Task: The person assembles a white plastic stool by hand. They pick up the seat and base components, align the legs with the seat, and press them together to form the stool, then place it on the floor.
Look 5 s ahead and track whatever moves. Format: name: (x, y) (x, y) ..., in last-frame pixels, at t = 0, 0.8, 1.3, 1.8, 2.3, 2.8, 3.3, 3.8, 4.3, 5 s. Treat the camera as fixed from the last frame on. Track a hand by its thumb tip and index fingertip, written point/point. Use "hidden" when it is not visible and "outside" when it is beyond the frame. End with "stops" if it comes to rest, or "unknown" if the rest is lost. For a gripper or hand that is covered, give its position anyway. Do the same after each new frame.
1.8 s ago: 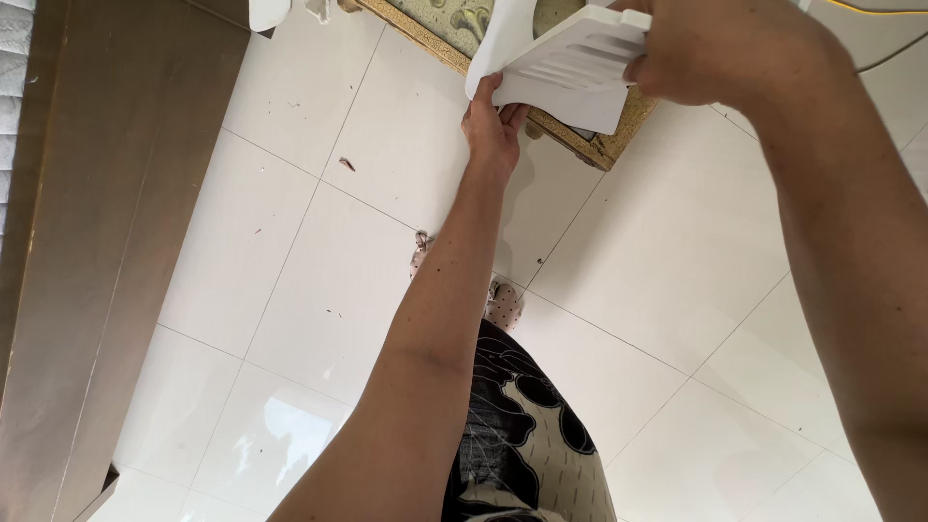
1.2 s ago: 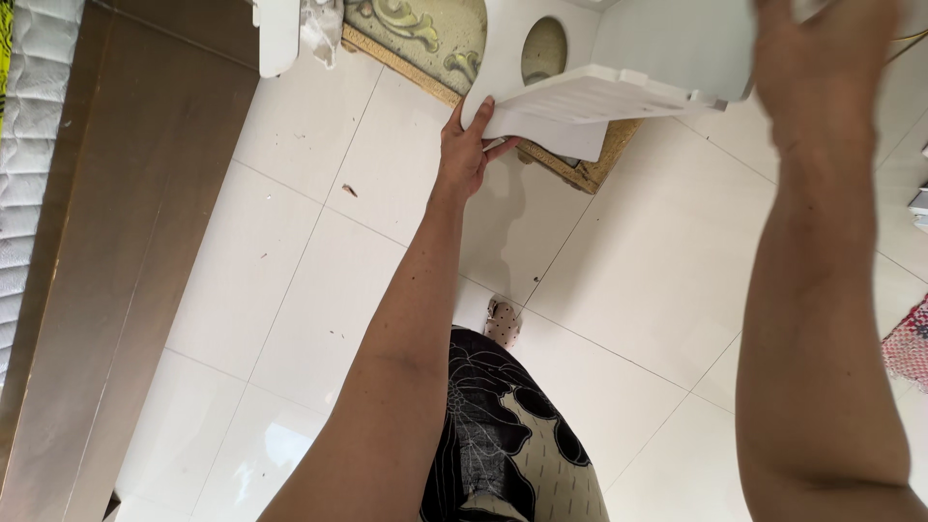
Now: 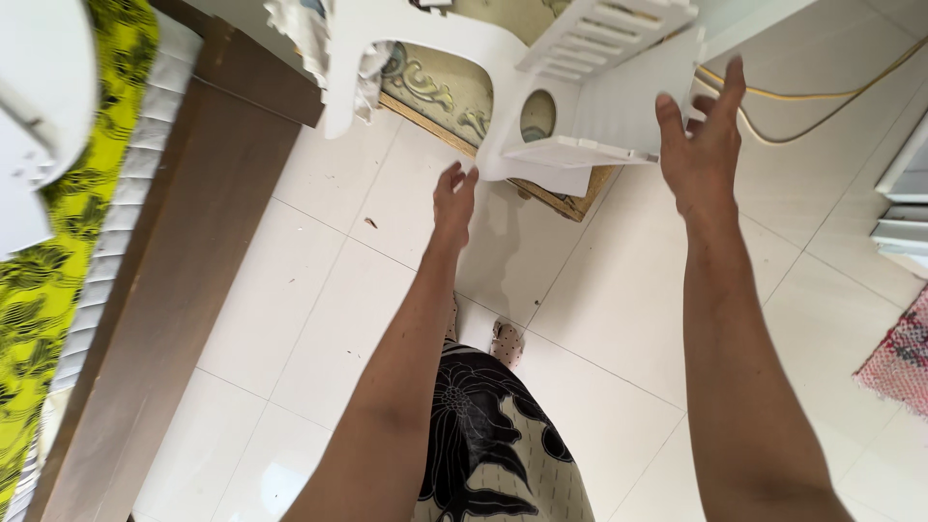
white stool side panel with oval hole: (22, 160) (22, 160) (22, 160) (22, 160) (22, 160) (22, 160) (22, 160) (22, 160) (22, 160) outside
left hand: (475, 169)/(457, 162) (434, 230)/(401, 191) (206, 285)/(150, 244) outside outside outside outside outside outside outside
right hand: (664, 104)/(739, 64) (573, 197)/(654, 122) (324, 249)/(369, 155) (10, 244)/(42, 166) outside outside outside outside outside outside

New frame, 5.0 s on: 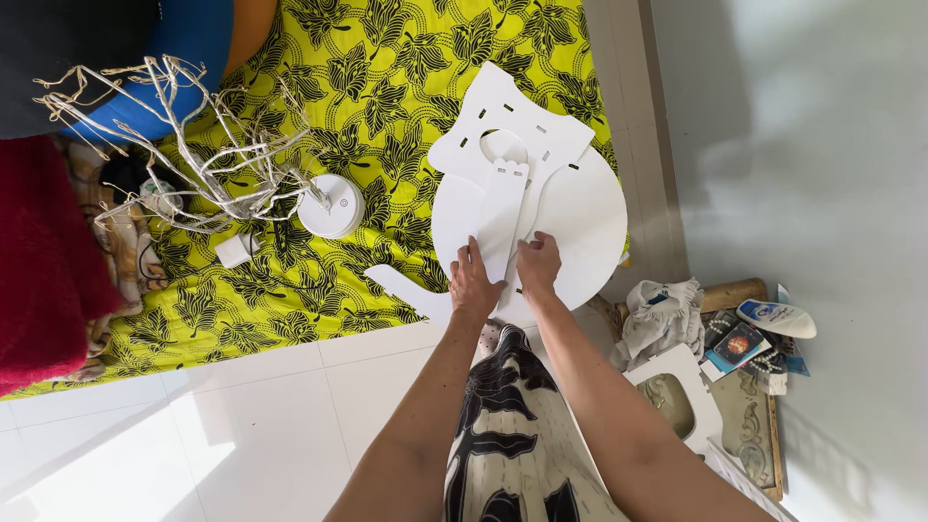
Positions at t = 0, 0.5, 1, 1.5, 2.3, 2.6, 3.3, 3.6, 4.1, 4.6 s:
white stool side panel with oval hole: (534, 186) (535, 197) (490, 200) (540, 220) (648, 242) (678, 276) outside outside outside outside
narrow white slotted plastic strip: (500, 220) (507, 229) (516, 222) (459, 218) (464, 257) (728, 335) stops
left hand: (504, 287)/(469, 238) (499, 292)/(474, 242) (508, 291)/(483, 238) (470, 287)/(432, 240) (498, 324)/(460, 244) (626, 423)/(625, 303) outside outside outside outside
right hand: (520, 244)/(533, 235) (527, 237)/(533, 237) (537, 225)/(526, 223) (556, 240)/(552, 235) (651, 264)/(646, 258) (668, 292)/(664, 288) outside outside outside outside

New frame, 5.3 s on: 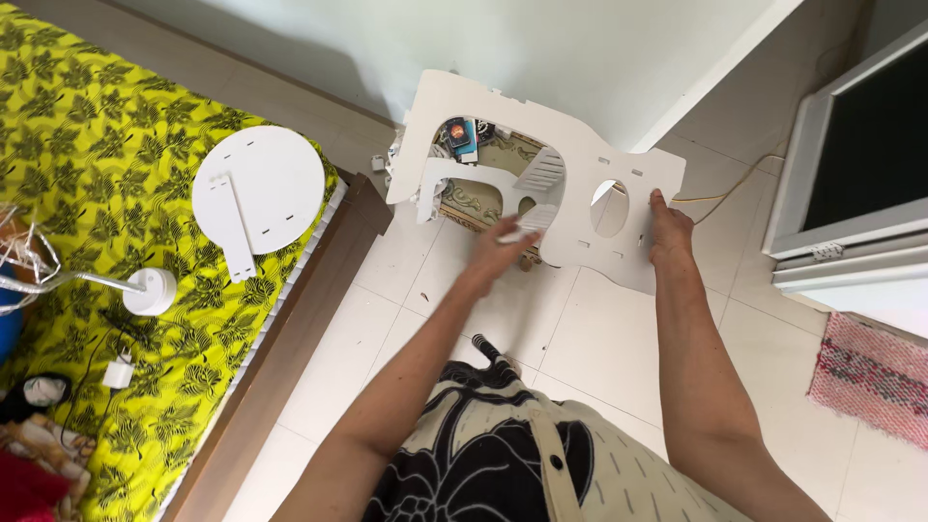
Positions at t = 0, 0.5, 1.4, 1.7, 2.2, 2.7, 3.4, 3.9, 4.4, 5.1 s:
white stool side panel with oval hole: (573, 162) (570, 197) (627, 163) (592, 204) (540, 215) (522, 218) stops
left hand: (535, 237)/(513, 219) (575, 273)/(566, 264) (558, 198)/(551, 196) (553, 216)/(550, 220) (557, 233)/(539, 228) (533, 239)/(524, 233) (542, 239)/(529, 232) stops
right hand: (655, 191)/(651, 211) (654, 218)/(651, 236) (698, 192)/(693, 209) (659, 223)/(658, 233) (611, 232)/(607, 236) (620, 234)/(599, 246) (593, 242)/(588, 248) (591, 243)/(588, 247) (589, 246)/(587, 250) (589, 227)/(589, 237)

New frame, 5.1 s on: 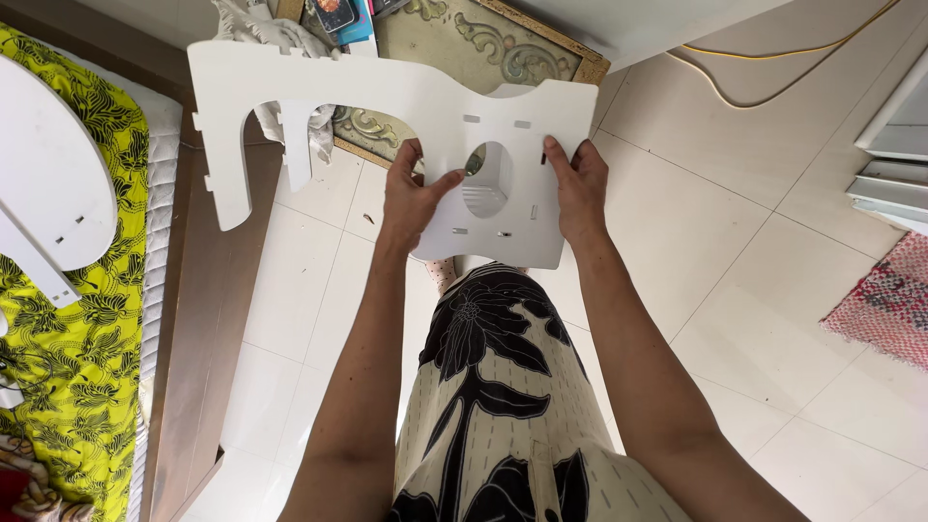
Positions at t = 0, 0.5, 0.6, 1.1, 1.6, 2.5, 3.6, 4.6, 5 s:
white stool side panel with oval hole: (438, 123) (440, 122) (440, 112) (445, 102) (440, 101) (435, 100) (435, 105) (435, 110) (433, 112)
left hand: (464, 174)/(442, 147) (457, 149)/(445, 136) (456, 147)/(442, 128) (460, 149)/(452, 112) (458, 116)/(449, 111) (456, 109)/(453, 107) (449, 127)/(429, 108) (441, 219)/(443, 222) (441, 219)/(438, 206)
right hand: (548, 141)/(549, 148) (561, 134)/(556, 137) (564, 130)/(559, 132) (570, 124)/(566, 131) (558, 132)/(555, 133) (556, 124)/(553, 128) (553, 114)/(564, 117) stops

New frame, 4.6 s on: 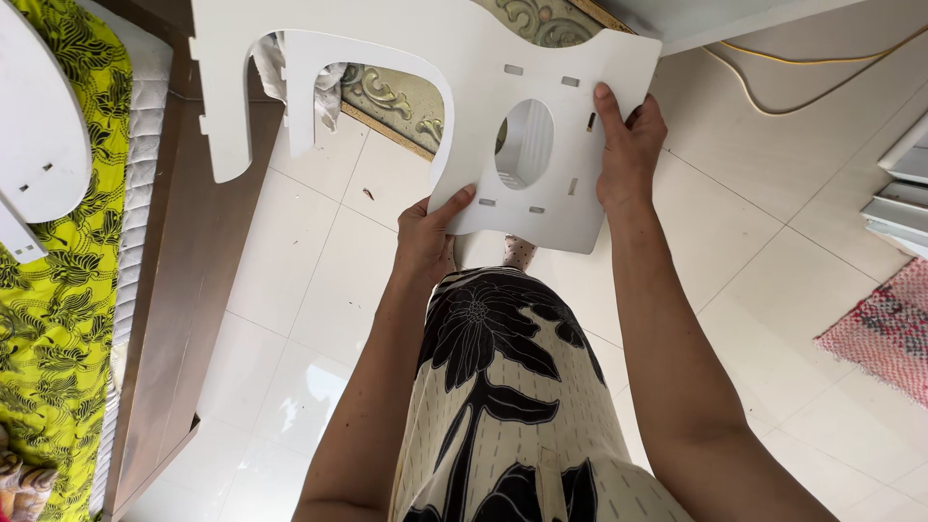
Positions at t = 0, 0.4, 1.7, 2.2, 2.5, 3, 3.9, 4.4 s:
left hand: (467, 192)/(466, 195) (469, 192)/(464, 177) (470, 194)/(458, 196) (474, 191)/(460, 193) (474, 193)/(459, 192) (500, 190)/(471, 165) stops
right hand: (601, 87)/(606, 89) (600, 87)/(604, 93) (596, 86)/(603, 96) (598, 143)/(586, 132) (583, 161)/(581, 146) (582, 155)/(590, 131) (603, 148)/(592, 141) (582, 141)/(587, 115)

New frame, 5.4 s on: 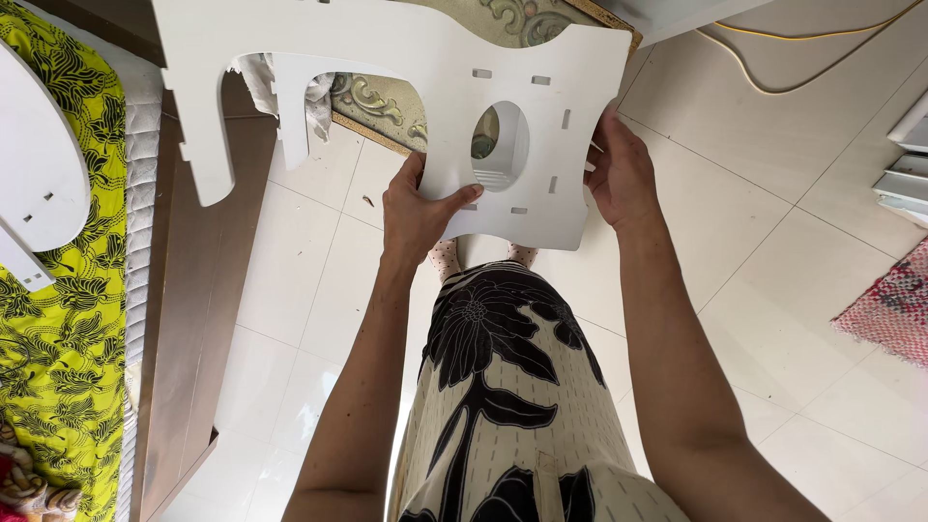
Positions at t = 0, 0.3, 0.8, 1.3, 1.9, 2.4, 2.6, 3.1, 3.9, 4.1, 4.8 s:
white partly assembled stool base with slatted panels: (497, 145) (501, 144) (501, 145) (501, 144) (500, 145) (493, 142) (491, 141) (491, 135) (493, 131) (491, 132) (498, 121)
white stool side panel with oval hole: (444, 77) (447, 77) (447, 77) (447, 76) (446, 77) (442, 75) (438, 75) (437, 68) (439, 64) (435, 64) (441, 51)
left hand: (479, 192)/(451, 166) (484, 193)/(453, 168) (481, 193)/(453, 168) (482, 192)/(452, 165) (483, 191)/(452, 167) (478, 189)/(448, 164) (473, 187)/(444, 163) (472, 185)/(446, 165) (447, 184)/(441, 182) (443, 182)/(440, 181) (449, 171)/(447, 173)
right hand: (602, 119)/(581, 118) (569, 129)/(576, 130) (578, 128)/(577, 129) (559, 178)/(562, 145) (554, 193)/(561, 184) (554, 190)/(559, 171) (552, 189)/(556, 179) (549, 181)/(552, 176) (551, 177)/(553, 170) (550, 177)/(552, 169) (557, 165)/(561, 162)

